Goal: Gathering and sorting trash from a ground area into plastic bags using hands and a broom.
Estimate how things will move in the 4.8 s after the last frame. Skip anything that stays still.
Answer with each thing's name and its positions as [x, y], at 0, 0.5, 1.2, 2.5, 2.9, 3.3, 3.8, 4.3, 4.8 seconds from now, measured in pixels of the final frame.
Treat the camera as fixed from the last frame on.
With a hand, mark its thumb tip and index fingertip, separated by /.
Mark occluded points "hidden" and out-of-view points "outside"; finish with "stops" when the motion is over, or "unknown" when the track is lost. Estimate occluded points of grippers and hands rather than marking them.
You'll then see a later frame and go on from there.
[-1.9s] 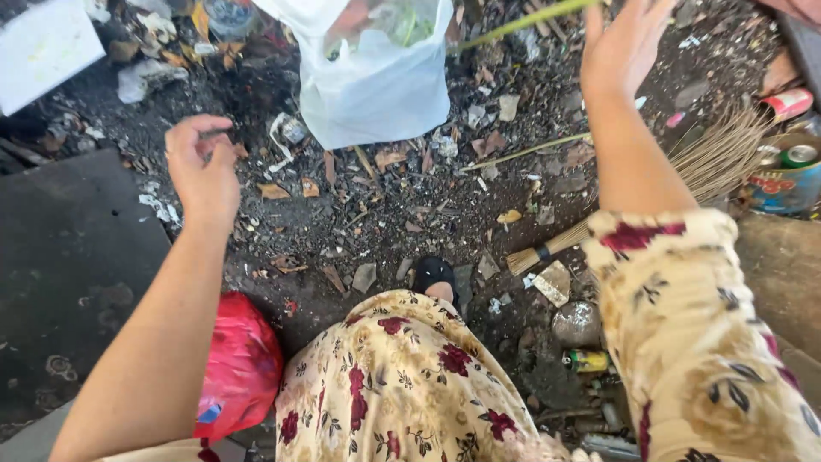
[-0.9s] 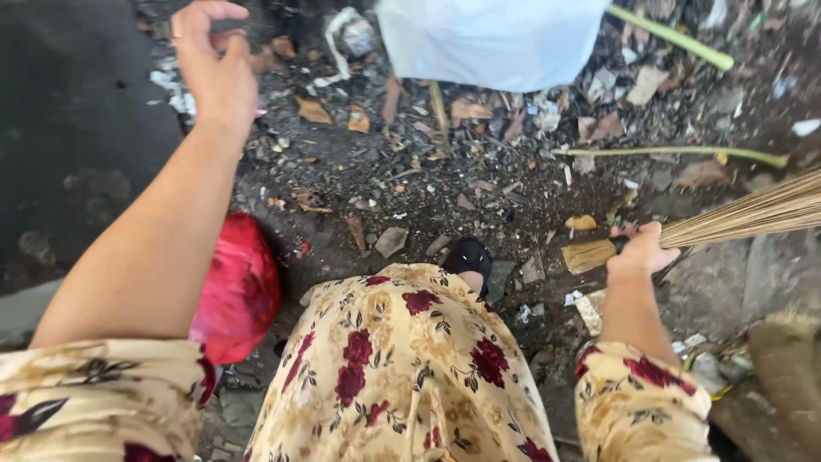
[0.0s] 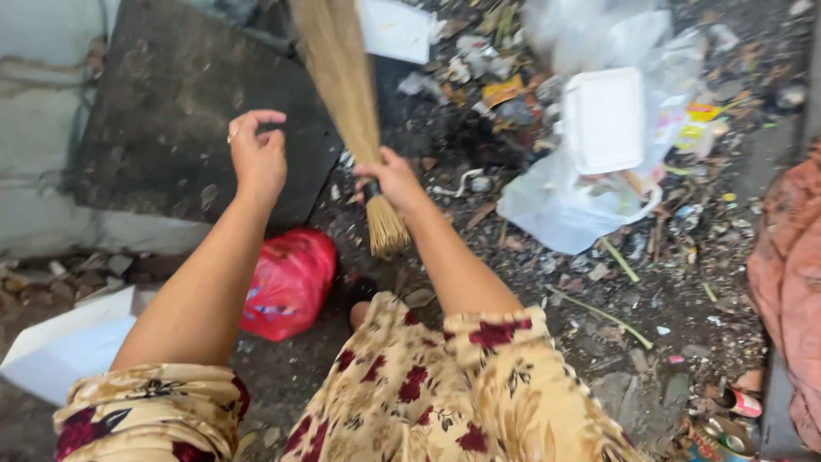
straw stick broom: [349, 103] [312, 100] [306, 84] [423, 44] [498, 60] [496, 58] [471, 48] [416, 28] [321, 57]
flat white square sheet: [395, 28] [395, 28] [395, 28] [595, 83] [723, 136] [670, 143] [625, 135] stops
white foam clamshell box: [605, 121] [605, 121] [605, 121] [605, 121] [605, 121] [625, 137] [589, 118] [483, 47] hidden
left hand: [275, 136]/[280, 121] [229, 129]/[231, 113] [340, 147]/[334, 125] [398, 108]/[387, 81] [457, 115]/[446, 87] [459, 120]/[445, 100] [470, 96]/[450, 84] [367, 41]/[372, 49] [245, 53]/[247, 53]
right hand: [357, 167]/[360, 155] [335, 169]/[344, 159] [358, 166]/[363, 158] [644, 122]/[647, 115] [768, 189]/[769, 177] [675, 180]/[724, 176] [527, 135]/[516, 128] [430, 105]/[429, 102] [304, 132]/[318, 140]

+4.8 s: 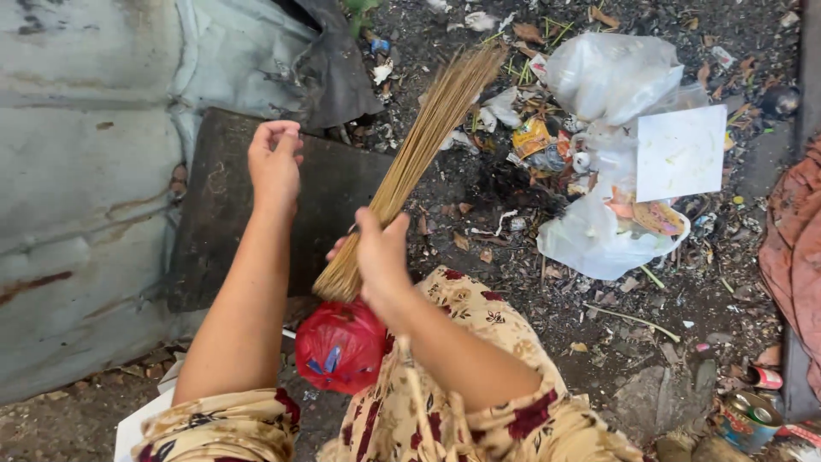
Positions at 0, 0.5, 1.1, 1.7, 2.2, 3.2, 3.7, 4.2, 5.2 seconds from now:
straw stick broom: [417, 154] [344, 148] [396, 166] [431, 219] [424, 287] [400, 390] [453, 414] outside outside
left hand: [293, 128]/[294, 127] [238, 120]/[240, 116] [226, 124]/[225, 118] [254, 157]/[255, 150] [281, 282]/[282, 274] [254, 460]/[255, 449] [256, 459]/[258, 449] [272, 452]/[274, 444] [286, 432]/[289, 423]
right hand: [362, 204]/[374, 207] [301, 219]/[320, 217] [350, 207]/[356, 210] [356, 290]/[376, 286] [392, 358]/[418, 344] outside/[424, 444] outside/[444, 458] outside outside

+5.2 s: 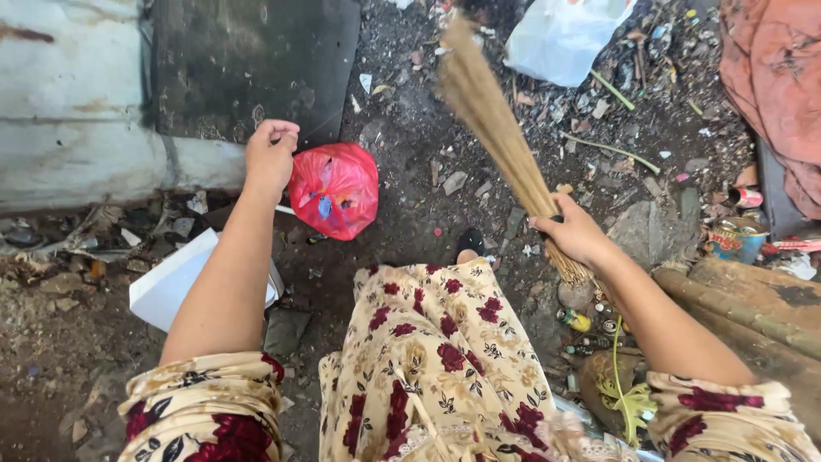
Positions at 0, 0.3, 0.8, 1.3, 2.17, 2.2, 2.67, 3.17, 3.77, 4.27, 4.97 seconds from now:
straw stick broom: [507, 148] [422, 117] [376, 47] outside outside outside outside outside outside outside outside
left hand: [292, 135]/[294, 130] [290, 122]/[293, 117] [267, 104]/[269, 98] [243, 55]/[246, 51] outside outside outside outside outside outside outside
right hand: [532, 223]/[539, 206] [448, 191]/[459, 167] [369, 115]/[386, 108] [387, 69]/[405, 55] outside outside outside outside outside outside outside

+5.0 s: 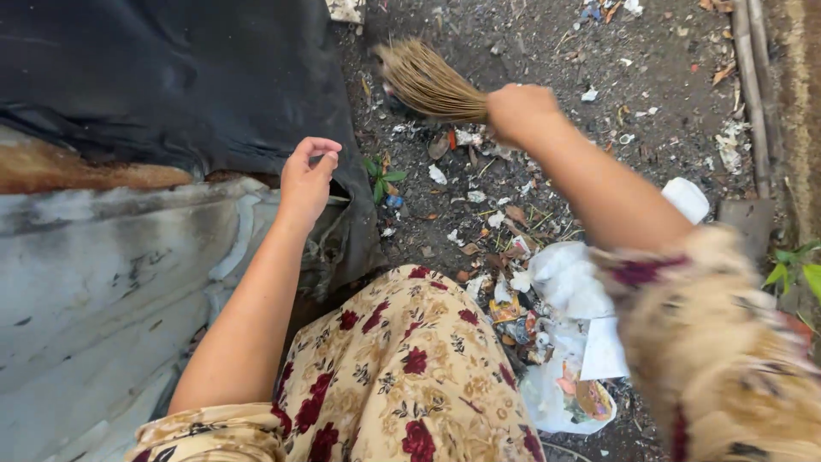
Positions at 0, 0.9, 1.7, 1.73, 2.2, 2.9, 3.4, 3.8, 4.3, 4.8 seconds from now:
straw stick broom: [449, 96] [594, 247] [504, 217] [512, 227] [460, 232] [517, 338] [687, 440] outside outside outside
thick green plant stalk: [569, 438] [569, 438] [569, 438] [569, 438] [569, 438] [569, 438] [569, 438] [569, 438] [569, 438] [610, 354]
long thin green stalk: [564, 449] [564, 449] [564, 449] [564, 449] [564, 449] [564, 449] [564, 449] [564, 449] [564, 449] [605, 440]
left hand: [335, 155]/[337, 149] [351, 195]/[354, 189] [351, 253]/[355, 246] [345, 256]/[349, 249] [357, 272]/[362, 265] [394, 288]/[399, 282] [462, 300]/[463, 299] [517, 337]/[517, 334] [537, 358]/[538, 353] [527, 367]/[528, 363]
right hand: [515, 120]/[512, 116] [691, 295]/[664, 266] [548, 261]/[548, 258] [554, 269]/[555, 267] [496, 280]/[494, 270] [548, 410]/[545, 386] outside outside outside outside

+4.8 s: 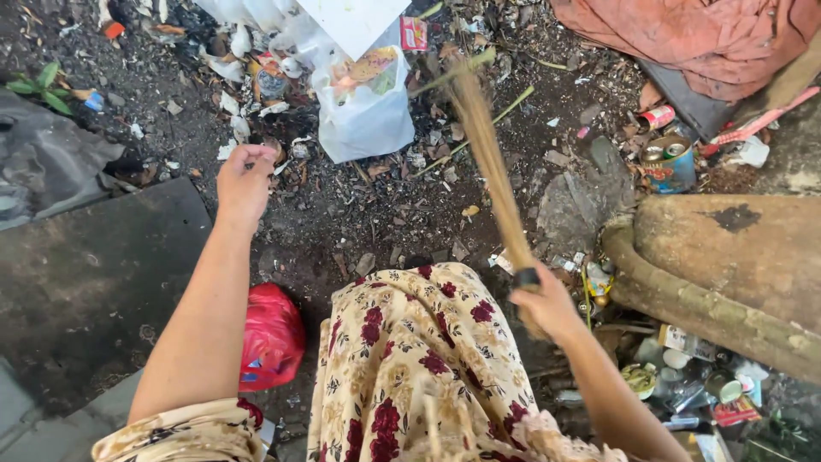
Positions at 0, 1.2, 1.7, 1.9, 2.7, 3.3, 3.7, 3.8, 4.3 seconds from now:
straw stick broom: [496, 186] [437, 241] [299, 284] [315, 248] [254, 241] [214, 226] [203, 220] [193, 202] [113, 145]
thick green plant stalk: [455, 71] [494, 77] stops
long thin green stalk: [475, 139] [511, 118] stops
left hand: [270, 157]/[272, 153] [205, 232]/[197, 249] [164, 280]/[162, 274] [153, 318]/[151, 311] [156, 345]/[153, 340] [149, 355]/[148, 350] [137, 334]/[136, 328] [127, 320]/[126, 314] outside
right hand: [511, 296]/[518, 263] [427, 290]/[436, 290] [334, 364]/[350, 330] [369, 292]/[370, 268] [290, 293]/[290, 257] [220, 270]/[231, 263] [219, 254]/[230, 244] [203, 254]/[219, 238] [110, 188]/[133, 178]

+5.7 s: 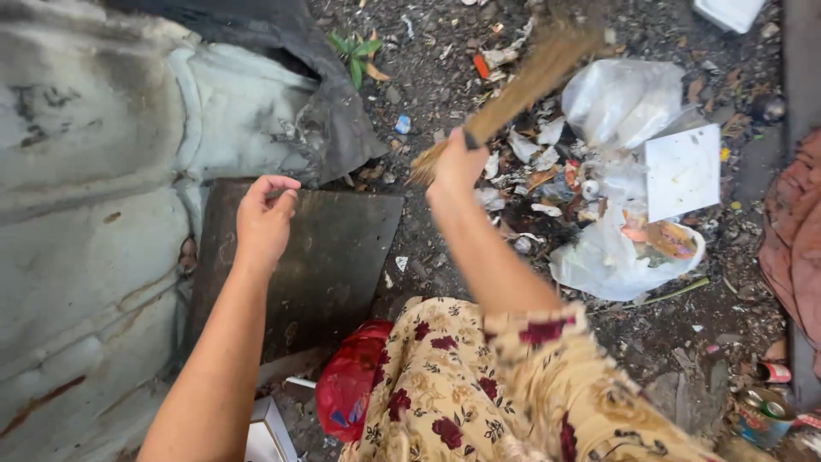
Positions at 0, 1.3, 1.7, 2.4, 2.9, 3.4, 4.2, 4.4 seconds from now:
straw stick broom: [507, 105] [497, 149] [512, 241] outside outside outside outside outside
left hand: [294, 192]/[295, 185] [367, 205]/[367, 198] [397, 329]/[399, 321] outside outside outside outside outside
right hand: [457, 129]/[463, 132] [477, 210]/[486, 206] [509, 335]/[509, 313] outside outside outside outside/[322, 458] outside

